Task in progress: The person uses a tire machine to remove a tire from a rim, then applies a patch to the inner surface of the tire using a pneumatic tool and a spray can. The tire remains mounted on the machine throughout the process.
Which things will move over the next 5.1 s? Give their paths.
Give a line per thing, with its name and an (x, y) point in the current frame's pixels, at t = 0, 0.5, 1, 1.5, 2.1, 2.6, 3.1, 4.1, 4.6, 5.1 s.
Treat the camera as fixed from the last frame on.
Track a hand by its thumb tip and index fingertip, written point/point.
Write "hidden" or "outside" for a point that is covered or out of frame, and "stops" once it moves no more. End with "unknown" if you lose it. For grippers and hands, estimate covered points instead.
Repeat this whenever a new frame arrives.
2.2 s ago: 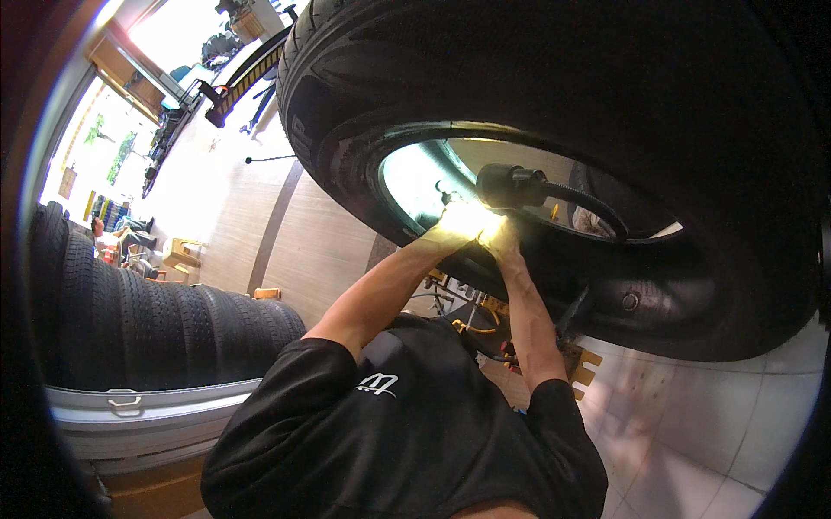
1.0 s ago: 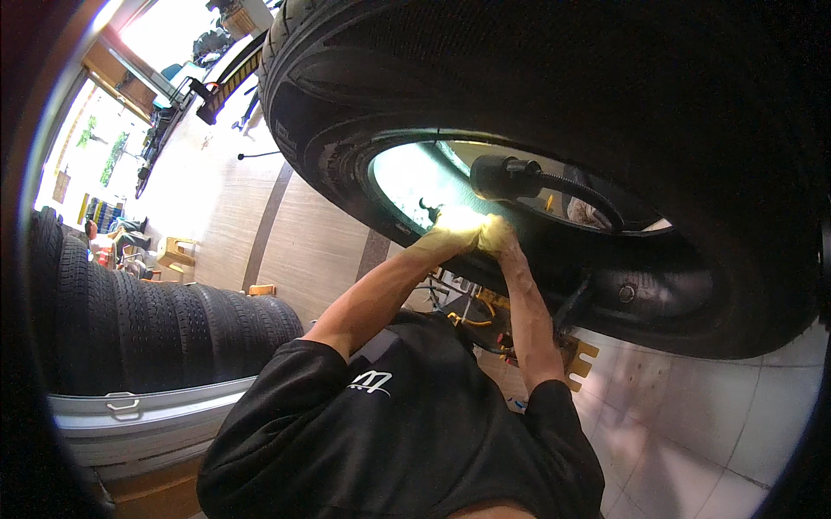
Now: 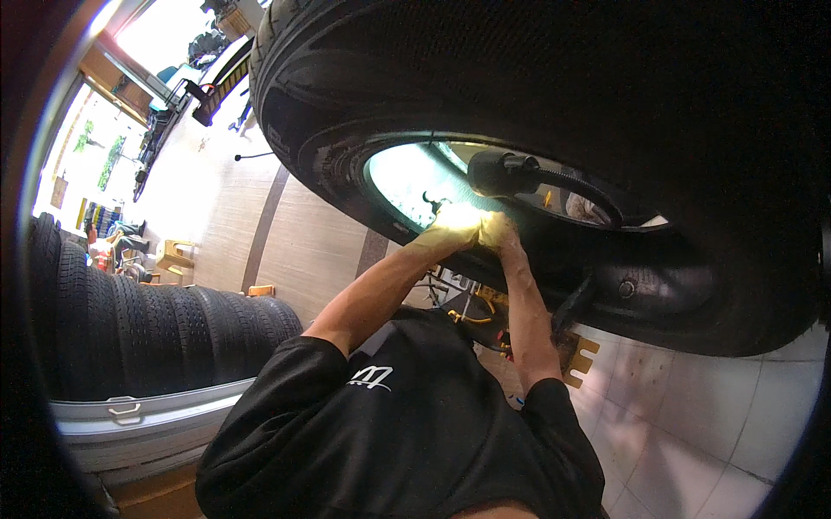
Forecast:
pneumatic buffer with black fabric sleeve: (478, 234) (483, 224) (478, 227) (472, 224) (472, 227) (475, 226) (476, 227) (494, 219) (516, 214) (512, 296)
left hand: (474, 233)/(471, 229) (478, 220)/(474, 215) (470, 226)/(468, 221) (472, 219)/(469, 214) (467, 220)/(464, 215) (467, 226)/(463, 222) (470, 223)/(468, 218) (474, 227)/(480, 213) (473, 212)/(484, 192) (486, 269)/(487, 257)
right hand: (476, 223)/(478, 220) (479, 217)/(484, 212) (481, 219)/(483, 213) (469, 218)/(475, 215) (468, 220)/(474, 216) (469, 224)/(474, 222) (474, 223)/(476, 220) (495, 226)/(497, 203) (552, 235)/(579, 199) (571, 368)/(593, 328)

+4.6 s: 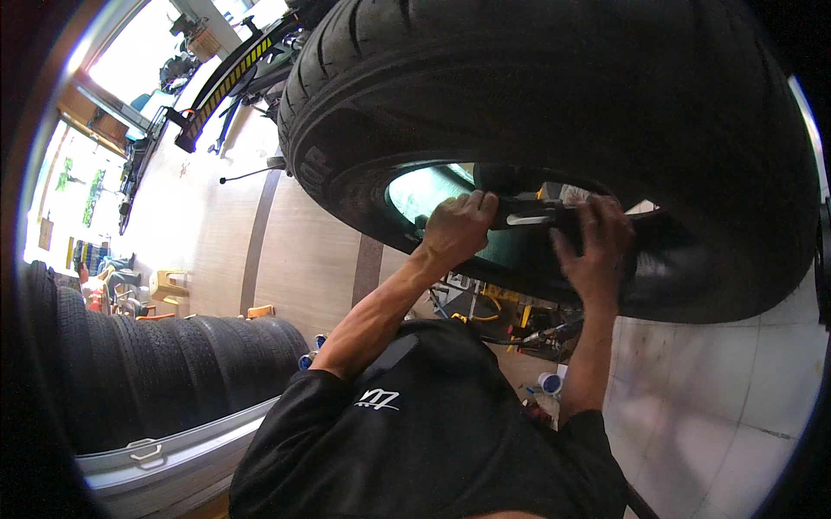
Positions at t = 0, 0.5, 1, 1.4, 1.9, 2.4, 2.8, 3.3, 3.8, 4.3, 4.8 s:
pneumatic buffer with black fabric sleeve: (522, 215) (530, 295) (449, 348) (416, 283) (404, 83) (564, 287) (587, 391) (614, 384) (608, 357) (588, 330) (578, 330)
blue air hose with metal coupler: hidden (523, 348) (523, 348) outside outside outside (552, 475) (576, 440) (566, 393) (560, 370) (538, 364)
left hand: (479, 217)/(489, 197) (503, 272)/(505, 262) (448, 296)/(444, 280) (401, 245)/(390, 208) (353, 124)/(360, 71) (525, 299)/(564, 264) (552, 386)/(584, 375) (603, 380)/(611, 374) (597, 359)/(606, 351) (481, 363)/(488, 350) (425, 398)/(422, 390)
right hand: (558, 233)/(581, 198) (589, 354)/(605, 316) (565, 419)/(562, 392) (505, 406)/(515, 377) (549, 438)/(532, 416) outside/(604, 515) (599, 459)/(589, 453) (602, 396)/(630, 388) (599, 355)/(615, 342) (588, 345)/(599, 327) (576, 343)/(579, 320)

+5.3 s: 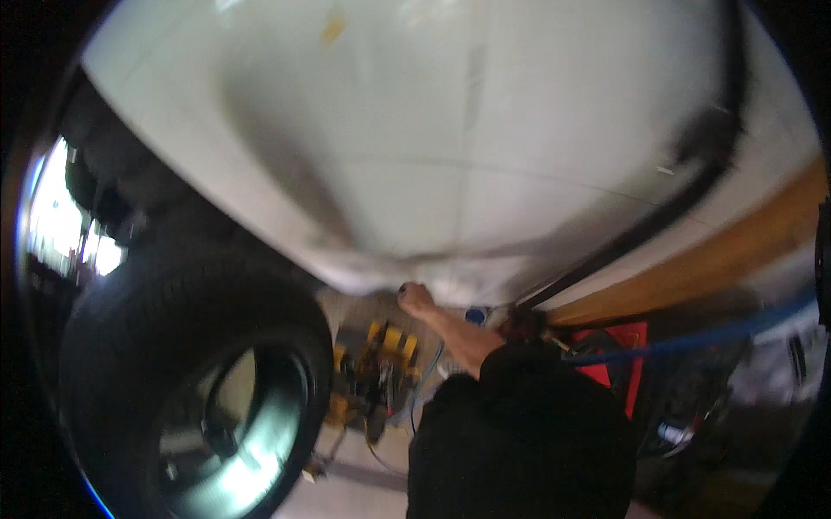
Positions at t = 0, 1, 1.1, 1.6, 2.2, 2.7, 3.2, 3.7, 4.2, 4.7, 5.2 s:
blue air hose with metal coupler: (428, 370) (512, 338) (527, 344) (555, 338) outside outside outside outside outside outside outside
black air vacuum gun with red collar and ribbed hose: (708, 136) (714, 194) (717, 199) (777, 200) (632, 504) outside outside outside outside outside outside
left hand: (407, 448)/(405, 443) (402, 481)/(397, 474) (415, 487)/(409, 481) (414, 471)/(407, 464) outside outside outside outside outside outside outside
right hand: (400, 299)/(402, 293) (699, 125)/(668, 126) (712, 142)/(684, 145) (732, 168)/(701, 156) outside outside outside outside outside outside outside

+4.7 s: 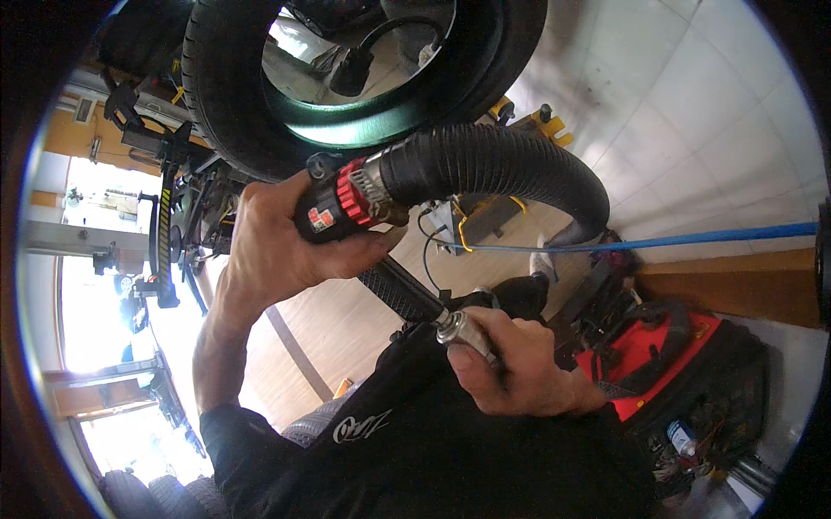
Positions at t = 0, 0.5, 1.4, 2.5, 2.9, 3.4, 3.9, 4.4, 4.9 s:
blue air hose with metal coupler: (506, 249) (496, 237) (492, 186) (473, 142) (496, 140) (480, 135) (402, 174) (394, 154) (395, 159)
black air vacuum gun with red collar and ribbed hose: (331, 208) (374, 192) (452, 119) (399, 110) (397, 110) (381, 121) (372, 130) (366, 100) (372, 120)
left hand: (377, 244)/(340, 197) (398, 228)/(357, 179) (334, 147)/(321, 133) (168, 147)/(144, 162) (176, 159)/(139, 170) (174, 154)/(141, 167) (164, 138)/(158, 144) (159, 128)/(173, 125) (195, 146)/(150, 152)
right hand: (447, 361)/(459, 314) (422, 291)/(419, 250) (440, 129)/(445, 138) (400, 121)/(419, 118) (404, 119)/(419, 118) (390, 118)/(394, 125) (387, 127)/(388, 128) (380, 110)/(375, 116) (386, 113)/(378, 122)

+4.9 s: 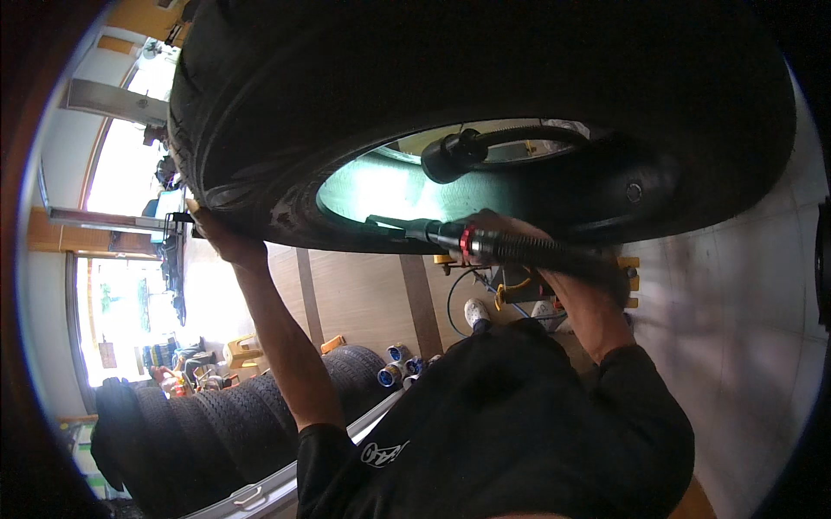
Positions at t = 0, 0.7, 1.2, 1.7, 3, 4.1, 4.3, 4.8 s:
blue air hose with metal coupler: (452, 301) (457, 292) (525, 321) (585, 318) (538, 329) (593, 369) (594, 376) (632, 392)
black air vacuum gun with red collar and ribbed hose: (451, 236) (446, 214) (505, 211) (571, 206) (518, 245) (704, 443) (736, 424) hidden
left hand: (241, 204)/(187, 199) (211, 207)/(181, 196) (210, 209)/(192, 183) (199, 199)/(220, 143) (235, 200)/(212, 152) (683, 436)/(707, 425) (716, 453)/(747, 434) unknown
right hand: (468, 240)/(456, 237) (433, 240)/(450, 246) (497, 240)/(513, 242) (559, 240)/(576, 248) (501, 256)/(514, 258) (657, 458)/(679, 431) (661, 473)/(674, 438) (708, 503)/(724, 483)

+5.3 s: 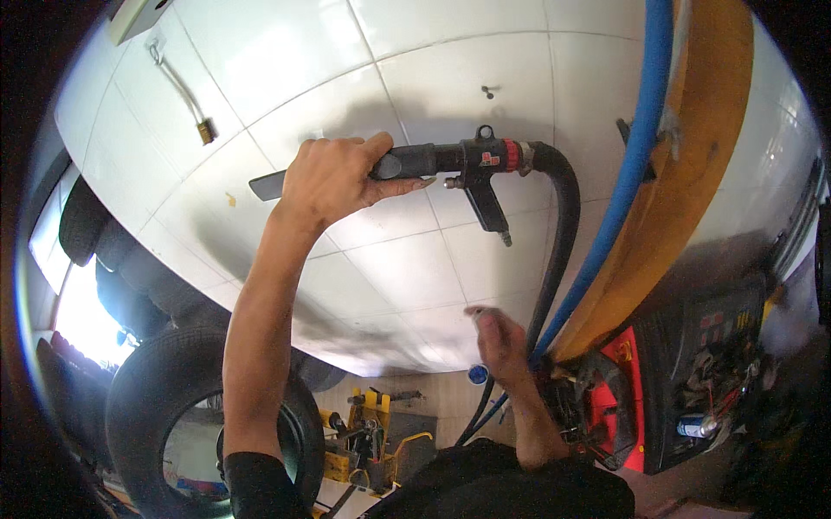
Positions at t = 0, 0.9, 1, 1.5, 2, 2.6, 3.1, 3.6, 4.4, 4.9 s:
blue air hose with metal coupler: (480, 409) (465, 423) (455, 420) (414, 458) (434, 474) (445, 470) stops
black air vacuum gun with red collar and ribbed hose: (484, 157) (473, 123) (463, 117) (438, 139) (438, 139) (438, 139) (438, 139) (438, 139) (438, 139) hidden
small metal can: hidden hidden hidden hidden hidden outside outside outside outside (314, 516)
left hand: (413, 185)/(369, 164) (410, 142)/(381, 110) (405, 119)/(378, 72) (296, 376)/(271, 361) outside outside outside outside outside (329, 514)/(308, 516)
right hand: (480, 317)/(468, 314) (439, 345)/(460, 336) (437, 349)/(455, 338) (380, 390)/(381, 380) (385, 406)/(381, 393) (432, 449)/(419, 440) (529, 458)/(533, 448) (514, 483)/(508, 477) outside (307, 516)/(313, 503)

